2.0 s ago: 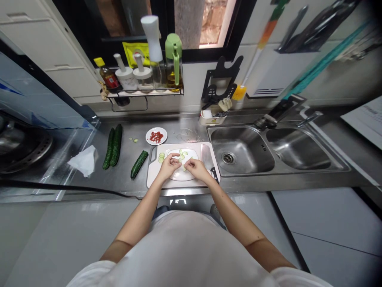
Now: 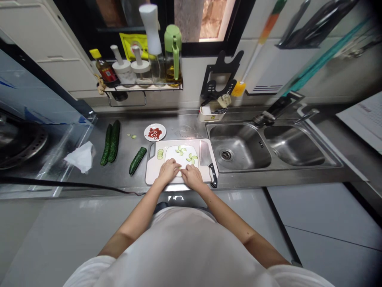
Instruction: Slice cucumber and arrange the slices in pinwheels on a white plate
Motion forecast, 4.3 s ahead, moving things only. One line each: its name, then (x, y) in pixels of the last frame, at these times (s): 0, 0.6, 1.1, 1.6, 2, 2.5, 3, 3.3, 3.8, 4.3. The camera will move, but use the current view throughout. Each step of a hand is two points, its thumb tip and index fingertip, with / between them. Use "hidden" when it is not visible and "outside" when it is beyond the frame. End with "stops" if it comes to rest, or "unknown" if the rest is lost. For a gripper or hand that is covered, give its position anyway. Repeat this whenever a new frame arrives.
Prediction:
thin cucumber slice: hidden hidden hidden hidden (159, 156) (159, 155) (160, 155) (168, 155) (179, 154) (181, 159)
left hand: (179, 169)/(181, 166) (178, 167)/(180, 165) (179, 168)/(181, 166) (174, 164)/(176, 162) (159, 158)/(157, 157) (160, 157)/(157, 156) (159, 157)/(159, 154) (167, 155)/(165, 151) (180, 156)/(176, 151) (178, 154)/(183, 157)
right hand: (182, 173)/(182, 172) (183, 172)/(182, 173) (182, 173)/(183, 173) (183, 172)/(182, 169) (186, 170)/(184, 168) (186, 170)/(184, 169) (186, 170)/(184, 169) (187, 165)/(184, 164) (182, 154)/(182, 156) (183, 155)/(184, 157)

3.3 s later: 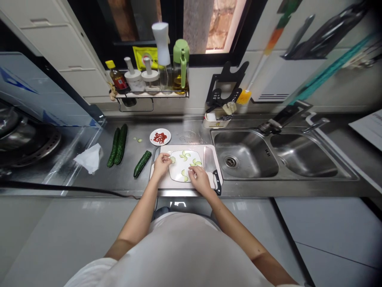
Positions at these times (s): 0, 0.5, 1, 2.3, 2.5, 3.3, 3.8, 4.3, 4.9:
thin cucumber slice: (172, 159) (184, 159) (185, 164) (184, 161) (184, 161) (184, 172) (183, 174) stops
left hand: (171, 160)/(170, 156) (184, 162)/(180, 157) (182, 159)/(187, 162) (184, 161)/(180, 155) (183, 162)/(179, 158) (181, 172)/(180, 171) (180, 175)/(181, 175) (180, 175)/(181, 174) (180, 178)/(185, 176)
right hand: (191, 170)/(188, 169) (186, 160)/(186, 162) (187, 160)/(188, 162) (187, 163)/(189, 165) (187, 162)/(189, 164) (188, 170)/(186, 170) (188, 172)/(186, 173) (188, 173)/(187, 173) (191, 173)/(190, 174)

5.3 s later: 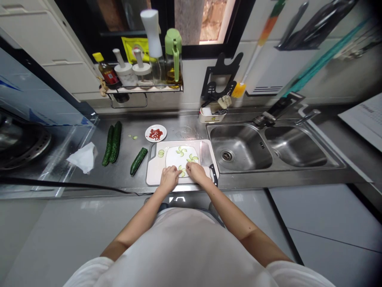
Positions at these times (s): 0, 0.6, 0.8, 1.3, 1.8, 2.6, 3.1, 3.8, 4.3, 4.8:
thin cucumber slice: hidden hidden hidden hidden (161, 153) (161, 153) (161, 153) (176, 153) (176, 155) (175, 156)
left hand: (177, 174)/(182, 172) (176, 174)/(181, 171) (177, 174)/(182, 173) (177, 174)/(182, 172) (176, 173)/(181, 170) (160, 155)/(158, 154) (160, 154)/(160, 151) (174, 155)/(172, 148) (173, 151)/(175, 153) (176, 156)/(176, 151)
right hand: (188, 168)/(187, 169) (187, 168)/(186, 169) (186, 171)/(184, 170) (185, 172)/(183, 172) (185, 170)/(183, 169) (191, 166)/(189, 165) (191, 166)/(188, 166) (182, 153)/(179, 150) (178, 153)/(179, 155) (177, 156)/(177, 158)

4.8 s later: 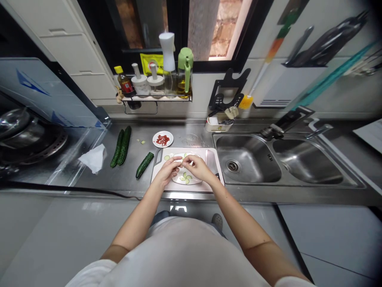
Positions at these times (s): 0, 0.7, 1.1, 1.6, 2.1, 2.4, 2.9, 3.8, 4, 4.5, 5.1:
left hand: (182, 162)/(182, 158) (179, 161)/(177, 153) (176, 163)/(176, 156) (174, 162)/(177, 157) (172, 161)/(174, 158) (172, 162)/(174, 159) (173, 163)/(175, 160) (174, 163)/(176, 160) (174, 163)/(176, 161) (170, 159)/(170, 155) (166, 158)/(163, 155)
right hand: (183, 163)/(183, 165) (182, 165)/(182, 166) (179, 167)/(179, 168) (178, 165)/(178, 166) (178, 167)/(177, 166) (177, 167)/(177, 168) (178, 168)/(177, 168) (178, 168)/(178, 168) (178, 168)/(178, 167) (180, 166)/(179, 163) (199, 166)/(196, 166)

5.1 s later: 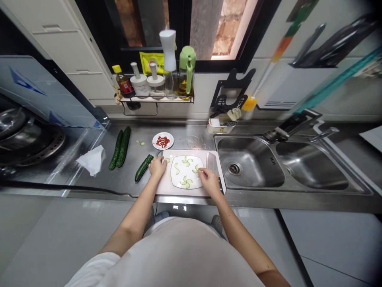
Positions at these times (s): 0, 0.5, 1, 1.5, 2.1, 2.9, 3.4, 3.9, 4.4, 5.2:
thin cucumber slice: (167, 160) (167, 160) (169, 159) (182, 161) (183, 163) (182, 162) (181, 162) (177, 164) stops
left hand: (165, 160)/(163, 157) (166, 161)/(165, 159) (168, 158)/(167, 157) (183, 165)/(180, 159) (178, 159)/(188, 166) (182, 166)/(180, 155) (182, 164)/(179, 159) (177, 166)/(175, 164) (175, 168)/(174, 167) (172, 167)/(174, 167)
right hand: (200, 171)/(197, 170) (202, 174)/(199, 173) (201, 174)/(197, 174) (185, 163)/(184, 161) (186, 159)/(186, 161) (185, 164)/(186, 165) (182, 163)/(184, 165) (180, 164)/(180, 164) stops

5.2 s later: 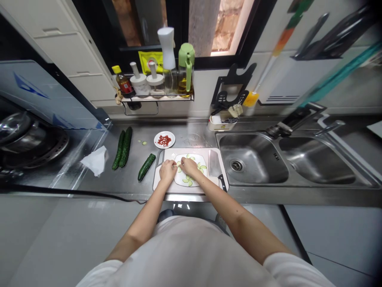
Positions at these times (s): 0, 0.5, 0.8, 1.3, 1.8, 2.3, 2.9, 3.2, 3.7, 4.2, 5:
small red chili piece: hidden hidden hidden hidden hidden hidden hidden hidden (161, 140) (161, 139) (189, 153)
left hand: (175, 166)/(176, 165) (178, 165)/(176, 165) (177, 166)/(174, 165) (178, 166)/(174, 164) (178, 166)/(174, 163) (177, 164)/(178, 165) (167, 152)/(167, 151) (159, 142)/(160, 142) (161, 140)/(162, 142) (162, 140)/(163, 140) (187, 155)/(188, 151)
right hand: (181, 165)/(181, 164) (181, 165)/(182, 163) (182, 164)/(184, 163) (183, 164)/(185, 163) (185, 165)/(185, 165) (199, 170)/(199, 173) (203, 171)/(202, 173) (204, 170)/(204, 173) (206, 167)/(207, 171) (206, 166)/(205, 169) (192, 154)/(190, 154)

